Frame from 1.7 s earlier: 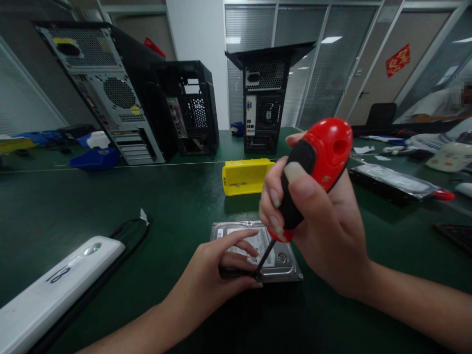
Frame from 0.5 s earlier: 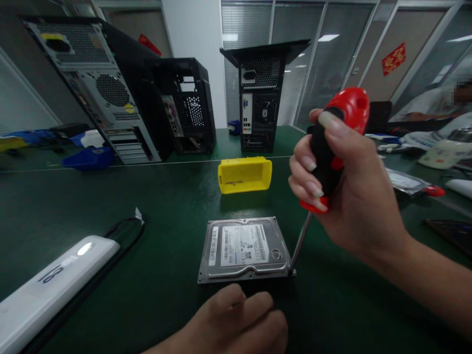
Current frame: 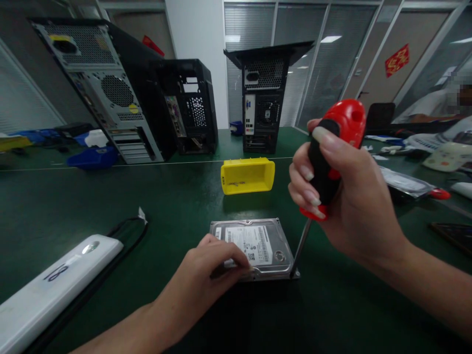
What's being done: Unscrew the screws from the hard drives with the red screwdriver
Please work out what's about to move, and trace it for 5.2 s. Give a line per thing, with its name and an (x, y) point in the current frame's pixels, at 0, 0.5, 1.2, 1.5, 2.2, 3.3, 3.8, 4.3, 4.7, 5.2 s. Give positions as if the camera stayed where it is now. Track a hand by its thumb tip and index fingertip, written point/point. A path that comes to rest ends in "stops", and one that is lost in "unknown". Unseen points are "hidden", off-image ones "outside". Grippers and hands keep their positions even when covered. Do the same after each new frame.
red and black screwdriver: (326, 169) (327, 168) (307, 184) (336, 179) (322, 188) (282, 185) (247, 192) (261, 178) (241, 177) hidden
left hand: (241, 265)/(246, 269) (257, 281)/(251, 276) (260, 286)/(256, 277) (261, 285)/(257, 278) (260, 289)/(257, 279) (262, 285)/(255, 276) (261, 288)/(252, 278) (262, 286)/(252, 277) (260, 290)/(254, 276) (263, 287)/(254, 276)
right hand: (313, 133)/(329, 151) (337, 123)/(336, 142) (304, 167)/(304, 155) (320, 184)/(322, 141) (311, 203)/(309, 149) (281, 168)/(274, 122) (254, 171)/(204, 153) (284, 160)/(224, 143) (236, 177)/(239, 165) unknown

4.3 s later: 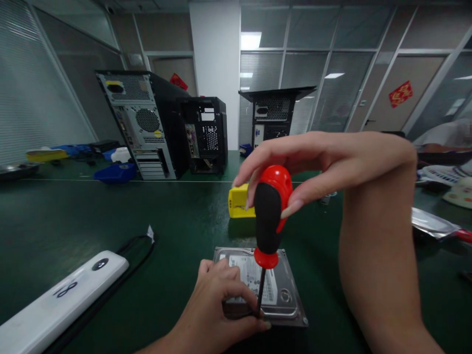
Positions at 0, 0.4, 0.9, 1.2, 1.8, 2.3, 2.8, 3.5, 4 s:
red and black screwdriver: (269, 224) (253, 225) (276, 224) (276, 233) (270, 233) (258, 233) (255, 243) (255, 234) (257, 231)
left hand: (266, 331)/(257, 319) (265, 336)/(258, 317) (268, 332)/(258, 317) (265, 333)/(259, 318) (264, 335)/(258, 319) (267, 339)/(257, 322) (273, 344)/(258, 325) stops
right hand: (289, 208)/(239, 193) (249, 225)/(251, 214) (288, 221)/(244, 214) (294, 215)/(225, 196) (270, 230)/(239, 217) (248, 229)/(242, 219) (244, 183)/(248, 223) (244, 188)/(249, 218) (246, 189)/(247, 216)

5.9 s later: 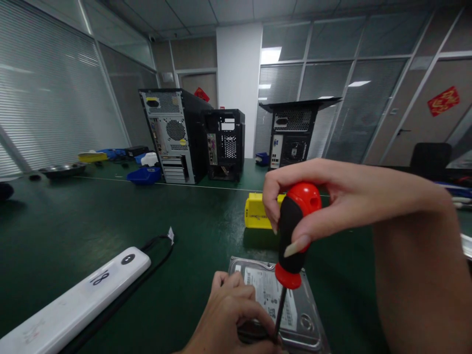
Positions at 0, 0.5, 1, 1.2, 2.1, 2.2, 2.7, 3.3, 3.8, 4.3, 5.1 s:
red and black screwdriver: (295, 242) (290, 246) (290, 248) (288, 248) (280, 247) (280, 246) (287, 244) (285, 248) (286, 250) (286, 247) (290, 247)
right hand: (288, 258)/(284, 227) (296, 205)/(269, 215) (299, 222)/(272, 221) (293, 222)/(265, 217) (288, 213)/(257, 212) (289, 215)/(261, 217) (306, 228)/(266, 216) (305, 246)/(266, 222) (308, 246)/(269, 221) (314, 250)/(273, 221) (282, 235)/(275, 238)

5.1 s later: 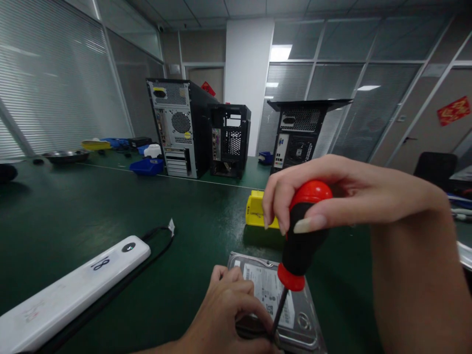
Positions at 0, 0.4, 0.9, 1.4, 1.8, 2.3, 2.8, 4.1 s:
red and black screwdriver: (301, 246) (302, 248) (298, 251) (294, 246) (290, 245) (312, 256) (299, 245) (292, 238)
right hand: (294, 233)/(284, 236) (301, 228)/(289, 241) (299, 215)/(276, 239) (295, 218)/(267, 228) (300, 247)/(277, 225) (289, 267)/(301, 242) (273, 239)/(289, 238) (269, 214)/(258, 221)

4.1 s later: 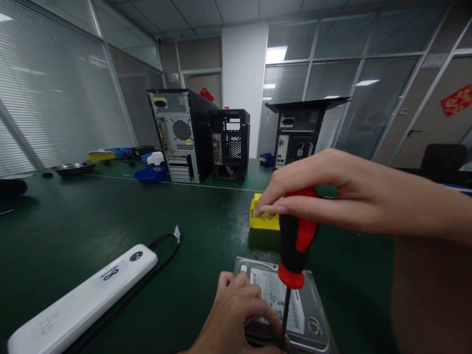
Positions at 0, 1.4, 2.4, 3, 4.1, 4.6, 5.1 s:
red and black screwdriver: (296, 243) (310, 256) (308, 257) (309, 260) (316, 268) (320, 266) hidden
left hand: outside/(277, 343) outside/(281, 344) outside/(281, 344) outside/(281, 340) outside/(286, 348) stops
right hand: (271, 219)/(262, 226) (299, 272)/(298, 243) (294, 265)/(290, 256) (312, 241)/(292, 250) unknown

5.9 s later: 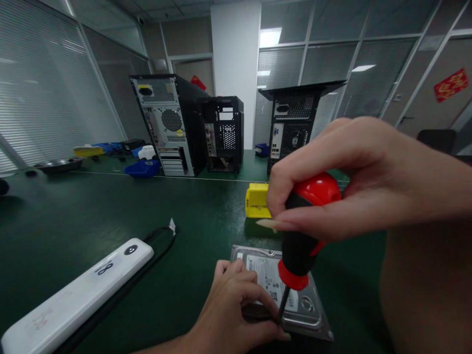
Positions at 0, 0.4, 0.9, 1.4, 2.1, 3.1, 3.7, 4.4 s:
red and black screwdriver: (303, 241) (300, 238) (302, 240) (308, 248) (300, 242) hidden (295, 250) hidden
left hand: (290, 350)/(279, 327) (290, 346)/(281, 325) (285, 339)/(277, 321) (286, 335)/(278, 321) (292, 351)/(276, 322) (289, 343)/(277, 324) (292, 339)/(277, 321) (288, 351)/(276, 321)
right hand: (271, 231)/(296, 241) (264, 223)/(290, 239) (261, 230)/(289, 241) unknown

